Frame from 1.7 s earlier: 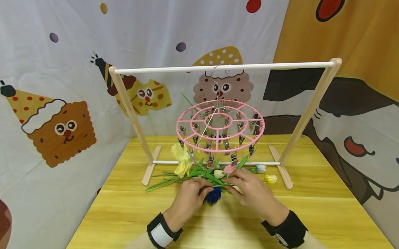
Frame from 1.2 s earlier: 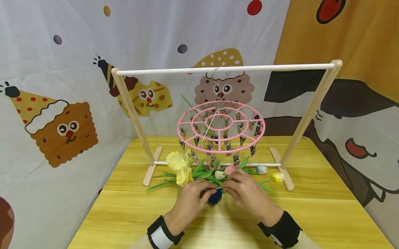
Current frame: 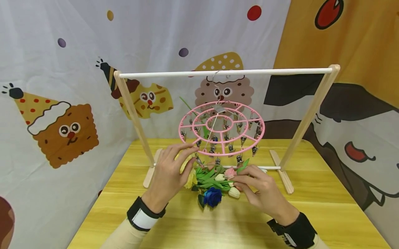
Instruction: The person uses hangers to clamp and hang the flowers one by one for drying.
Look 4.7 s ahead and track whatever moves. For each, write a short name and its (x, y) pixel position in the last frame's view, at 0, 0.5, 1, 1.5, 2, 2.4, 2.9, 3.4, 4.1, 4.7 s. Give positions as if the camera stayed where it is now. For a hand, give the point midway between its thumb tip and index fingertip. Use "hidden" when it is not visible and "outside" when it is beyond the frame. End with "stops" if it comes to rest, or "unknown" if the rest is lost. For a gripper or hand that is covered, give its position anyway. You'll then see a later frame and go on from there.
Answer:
yellow tulip: (257, 179) (253, 181) (238, 183) (223, 182) (216, 177) (213, 174) stops
left hand: (198, 154) (192, 153) (202, 181) (202, 168) (198, 156) (197, 154) (199, 154) (202, 158) (202, 163) (205, 165)
right hand: (236, 184) (239, 180) (235, 176) (224, 176) (223, 174) (221, 176) (220, 176) (223, 173) stops

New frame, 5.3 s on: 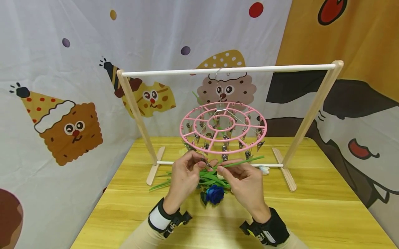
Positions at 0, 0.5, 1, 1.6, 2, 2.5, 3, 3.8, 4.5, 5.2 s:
yellow tulip: (214, 169) (211, 168) (206, 163) (202, 158) stops
left hand: (207, 162) (208, 158) (204, 154) (196, 150) (185, 154) (187, 169) (193, 181) (194, 185) (198, 184) (205, 185)
right hand: (222, 169) (222, 169) (223, 174) (229, 181) (230, 183) (227, 184) (222, 186) (217, 187) (212, 186) (210, 186)

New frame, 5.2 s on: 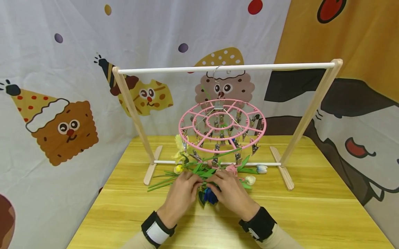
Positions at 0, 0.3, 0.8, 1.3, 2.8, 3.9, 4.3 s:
cream tulip: (218, 181) (220, 182) (220, 181) (226, 177) (231, 174) (220, 168) (219, 167)
left hand: (203, 185) (207, 183) (215, 188) (218, 177) (219, 166) (217, 158) (215, 159)
right hand: (209, 186) (213, 184) (221, 181) (228, 175) (234, 163) (235, 157) (236, 157)

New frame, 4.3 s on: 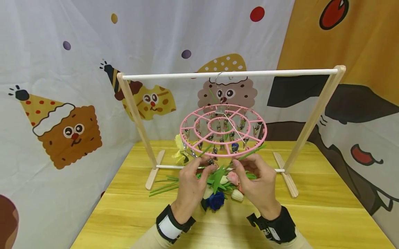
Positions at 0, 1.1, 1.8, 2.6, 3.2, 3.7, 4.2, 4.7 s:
cream tulip: (220, 172) (218, 171) (218, 171) (218, 170) (217, 171) (217, 172) (208, 167) (198, 164)
left hand: (217, 164) (207, 162) (207, 165) (212, 161) (213, 161) (209, 161) (202, 159) (196, 155)
right hand: (238, 162) (234, 167) (228, 169) (230, 168) (229, 167) (232, 169) (233, 173) (234, 178)

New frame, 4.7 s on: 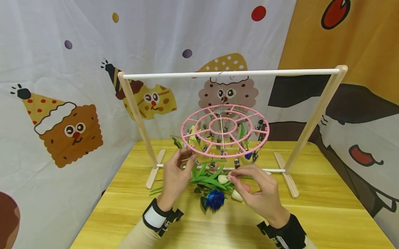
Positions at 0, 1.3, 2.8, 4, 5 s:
large blue rose: (214, 199) (214, 199) (219, 198) (235, 183) (236, 170)
left hand: (197, 154) (183, 157) (200, 189) (202, 187) (208, 188)
right hand: (235, 178) (215, 195) (217, 200) (240, 174) (226, 191)

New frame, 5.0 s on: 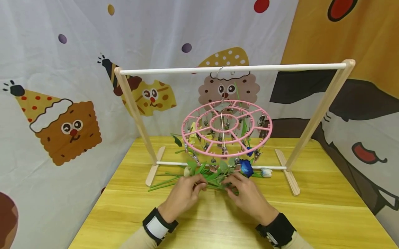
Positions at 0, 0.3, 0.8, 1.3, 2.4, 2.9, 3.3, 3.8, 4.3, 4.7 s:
large blue rose: (237, 168) (240, 170) (250, 173) (252, 176) (247, 184) (229, 185) (221, 188) (217, 185) (215, 179) (215, 176)
left hand: (208, 186) (211, 187) (217, 187) (219, 187) (220, 168) (223, 169) (220, 165) (217, 162) (216, 161) (213, 162)
right hand: (226, 189) (227, 188) (221, 189) (222, 188) (240, 174) (239, 168) (236, 167) stops

